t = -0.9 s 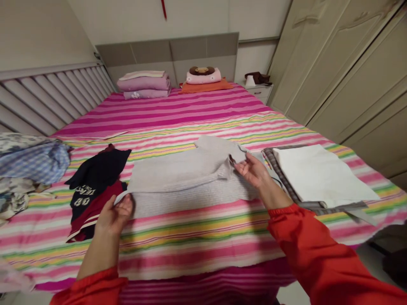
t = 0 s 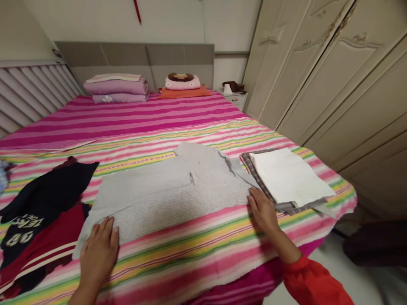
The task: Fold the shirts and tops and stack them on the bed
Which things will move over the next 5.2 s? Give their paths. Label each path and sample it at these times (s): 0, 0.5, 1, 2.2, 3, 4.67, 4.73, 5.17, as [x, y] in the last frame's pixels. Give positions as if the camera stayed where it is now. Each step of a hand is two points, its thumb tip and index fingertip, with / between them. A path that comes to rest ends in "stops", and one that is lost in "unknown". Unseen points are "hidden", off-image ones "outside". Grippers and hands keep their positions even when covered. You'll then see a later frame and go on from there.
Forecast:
light grey ribbed top: [178, 191] [179, 191] [185, 209] [185, 209] [185, 209] [192, 216] stops
left hand: [120, 229]/[120, 220] [113, 231]/[110, 222] [159, 233]/[159, 214] [157, 249]/[167, 229] [151, 179]/[150, 177] [154, 197]/[165, 179] [142, 194]/[154, 177] [114, 195]/[123, 192]
right hand: [249, 197]/[245, 188] [248, 183]/[246, 182] [216, 212]/[204, 201] [213, 238]/[205, 216] [207, 205]/[202, 193] [225, 194]/[215, 196] [219, 197]/[214, 197] [220, 193]/[216, 197]

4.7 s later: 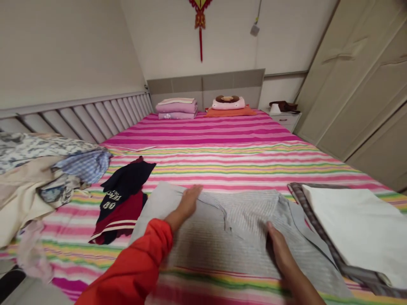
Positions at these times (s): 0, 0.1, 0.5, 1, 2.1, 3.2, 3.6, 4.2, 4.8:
light grey ribbed top: [228, 234] [227, 233] [227, 233] [226, 234] [225, 240] [220, 238] [216, 237] stops
left hand: [192, 203]/[203, 189] [183, 196]/[194, 184] [164, 192]/[169, 190] [150, 205]/[156, 204] [166, 215]/[171, 215] [194, 210]/[199, 200] [184, 213]/[185, 202] [191, 206]/[190, 196] [200, 212]/[198, 201]

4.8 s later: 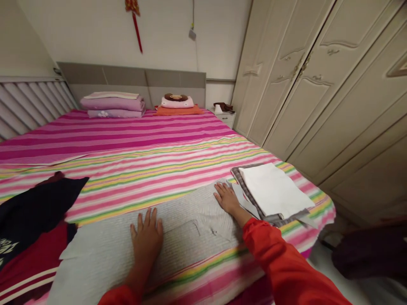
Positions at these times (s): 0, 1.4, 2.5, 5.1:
light grey ribbed top: [172, 237] [172, 237] [172, 237] [144, 251]
left hand: [158, 221]/[154, 209] [157, 221]/[155, 211] [157, 221]/[154, 211] [171, 254]/[169, 244]
right hand: [215, 192]/[214, 185] [199, 225]/[199, 209] [241, 232]/[250, 218] [186, 237]/[181, 222]

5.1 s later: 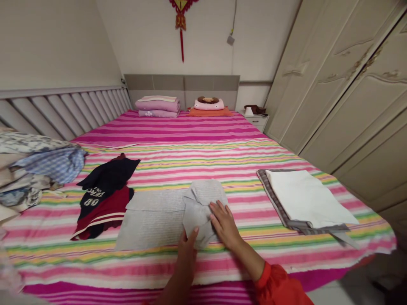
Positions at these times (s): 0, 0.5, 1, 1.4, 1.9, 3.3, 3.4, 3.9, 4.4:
left hand: [197, 226]/[195, 220] [185, 216]/[185, 210] [192, 198]/[198, 187] [190, 191]/[191, 189] [194, 209]/[198, 202] [209, 237]/[214, 224] [205, 232]/[209, 220] [209, 194]/[210, 188] [222, 196]/[219, 187]

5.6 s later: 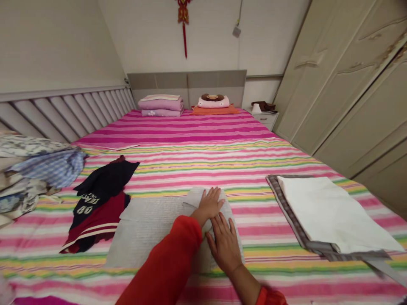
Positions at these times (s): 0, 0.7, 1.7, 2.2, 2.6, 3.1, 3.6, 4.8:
light grey ribbed top: [176, 229] [176, 229] [193, 232] [156, 230] [154, 238] [159, 238] stops
left hand: [224, 198]/[222, 189] [200, 217]/[198, 205] [228, 264]/[209, 231] unknown
right hand: [208, 233]/[209, 215] [223, 224]/[224, 210] unknown

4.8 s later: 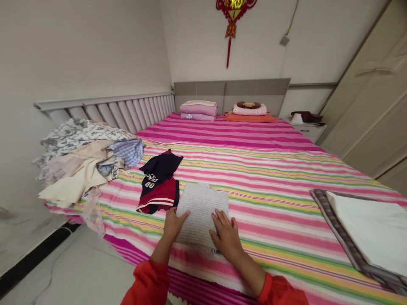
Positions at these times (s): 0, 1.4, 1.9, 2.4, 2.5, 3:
light grey ribbed top: [202, 216] [259, 236] [401, 255] [402, 238] [403, 237] outside
left hand: [189, 210]/[181, 208] [233, 202]/[230, 195] [223, 202]/[220, 196] stops
right hand: [212, 229]/[210, 214] [280, 244]/[279, 237] outside outside outside outside

